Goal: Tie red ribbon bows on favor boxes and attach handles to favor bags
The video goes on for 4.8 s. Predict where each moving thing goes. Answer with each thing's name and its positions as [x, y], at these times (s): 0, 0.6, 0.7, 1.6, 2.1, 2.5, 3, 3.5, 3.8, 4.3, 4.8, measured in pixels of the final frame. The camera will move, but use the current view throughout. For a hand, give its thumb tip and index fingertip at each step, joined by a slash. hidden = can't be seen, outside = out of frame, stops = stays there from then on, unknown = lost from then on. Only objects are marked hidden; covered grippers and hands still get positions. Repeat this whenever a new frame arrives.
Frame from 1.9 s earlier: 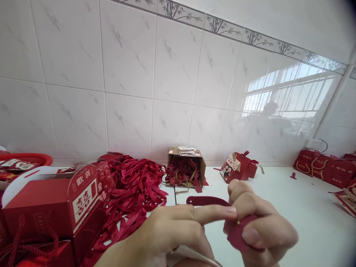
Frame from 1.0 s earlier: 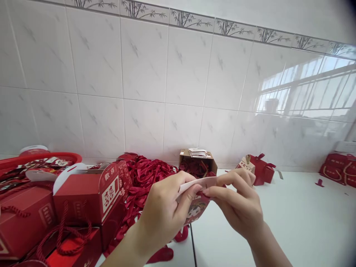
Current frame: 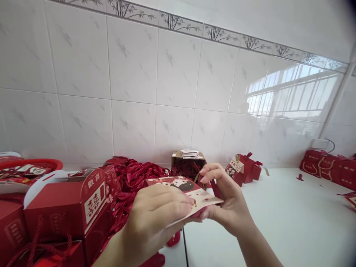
cartoon couple favor bag: [186, 194] [181, 185] [182, 185] [199, 204] [186, 198] [180, 197] [184, 197] [176, 190] [180, 194] [182, 190] [187, 203]
dark red strap handle: [214, 189] [203, 175] [204, 175] [235, 194] [232, 218] [218, 218] [219, 219] [216, 236] [220, 247] [220, 228] [212, 197]
left hand: [200, 216]/[201, 218] [179, 196]/[176, 198] [181, 198]/[177, 199] [206, 214]/[207, 217] [205, 222]/[203, 223] [205, 225]/[201, 228] [201, 221]/[198, 220] [197, 217]/[199, 205] [197, 222]/[201, 213] [198, 213]/[199, 215] [193, 192]/[193, 198]
right hand: [200, 214]/[203, 187] [211, 171]/[206, 163] [210, 170]/[204, 163] [251, 181]/[258, 176] [216, 200]/[211, 193] [209, 214]/[197, 209] [211, 217]/[196, 218] [209, 224]/[201, 225] [211, 232]/[206, 236] [208, 223]/[204, 220] [200, 202]/[199, 184]

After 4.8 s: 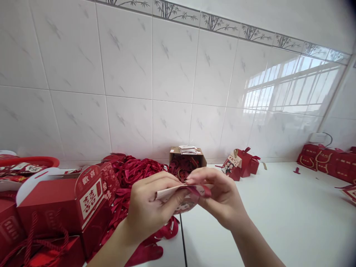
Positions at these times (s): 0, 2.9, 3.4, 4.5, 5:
cartoon couple favor bag: [181, 198] [228, 169] stops
dark red strap handle: [200, 191] [230, 159] stops
red floral favor bag with gold characters: hidden [165, 173] [177, 191] hidden hidden
gold strap handle: hidden hidden hidden [181, 188] [186, 179]
left hand: [187, 187]/[186, 192] [105, 160]/[66, 134] [173, 164]/[173, 166] unknown
right hand: [194, 196]/[192, 179] [173, 156]/[181, 145] [187, 163]/[189, 163] [178, 191]/[179, 188] [185, 172]/[184, 171]

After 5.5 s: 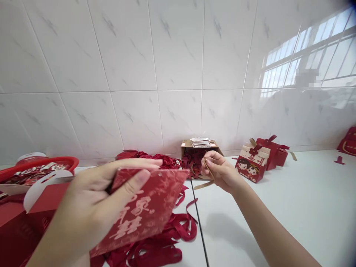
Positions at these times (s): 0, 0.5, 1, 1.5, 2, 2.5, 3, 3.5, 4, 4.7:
red floral favor bag with gold characters: hidden [211, 252] [210, 241] [215, 232] [218, 237] [221, 239] [179, 193] [195, 194] [203, 203] [177, 183]
gold strap handle: [209, 179] [228, 222] [223, 200] [218, 183] [218, 184] [220, 184] [237, 202] [208, 192] [217, 193] [185, 181]
right hand: [206, 162]/[207, 160] [225, 210]/[224, 213] [216, 184]/[214, 184] [216, 171]/[214, 169] [215, 173]/[213, 168] [213, 168]/[214, 166] [236, 165]/[236, 165] [210, 178]/[204, 181] [214, 177]/[218, 173] [193, 192]/[196, 190]

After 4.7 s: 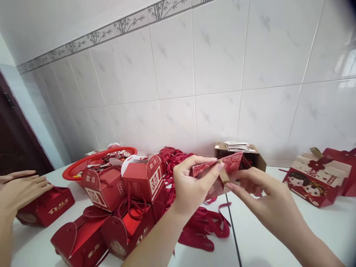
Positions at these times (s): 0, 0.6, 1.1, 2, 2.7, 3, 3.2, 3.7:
red floral favor bag with gold characters: [218, 174] [235, 186] [255, 194] [240, 178] [240, 183] [237, 194] [242, 200] [240, 201]
gold strap handle: [224, 175] [273, 166] [307, 199] [292, 220] [281, 196] [276, 186] [270, 184] [258, 179]
left hand: [222, 165]/[219, 164] [230, 175]/[230, 174] [255, 209]/[275, 213] [249, 198]/[260, 207] [242, 192]/[252, 194] [246, 190]/[246, 185] [246, 191]/[247, 175] [239, 186]/[244, 184]
right hand: [231, 186]/[234, 187] [285, 161]/[290, 156] [273, 186]/[272, 172] [271, 207]/[262, 204] [252, 197]/[252, 193] [255, 189]/[250, 189] [255, 186]/[249, 189] [250, 182]/[246, 189]

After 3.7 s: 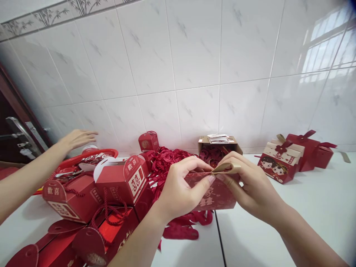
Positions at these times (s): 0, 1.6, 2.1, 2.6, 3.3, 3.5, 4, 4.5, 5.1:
red floral favor bag with gold characters: [211, 192] [263, 169] stops
gold strap handle: [227, 169] [278, 149] stops
red double-happiness favor box with rope handles: [121, 182] [121, 182] [124, 181] [154, 175] [211, 177] [211, 176] [213, 174] [216, 171] [214, 175]
left hand: [212, 177]/[216, 175] [134, 152]/[127, 148] [138, 171]/[117, 156] [156, 175]/[151, 146] [209, 184]/[210, 161] [209, 180]/[210, 161] [214, 187]/[214, 164] [222, 196]/[224, 167] [213, 181]/[217, 161]

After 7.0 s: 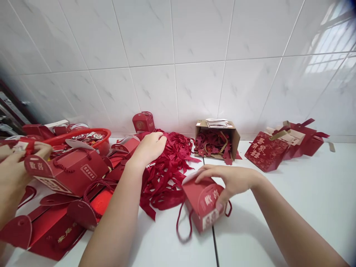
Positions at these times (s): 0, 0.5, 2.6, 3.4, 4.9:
red double-happiness favor box with rope handles: [204, 200] [201, 168] [201, 168] [201, 175] [204, 177]
long red satin ribbon: [161, 152] [173, 162] [247, 193] [247, 195] [240, 192]
left hand: [164, 139]/[164, 146] [175, 144]/[167, 149] [192, 242]/[191, 244] [204, 159]/[192, 145] [208, 160]/[196, 147]
right hand: [219, 215]/[197, 190] [195, 152]/[179, 171] [265, 132]/[271, 129] [219, 167]/[223, 173] [214, 169]/[212, 160]

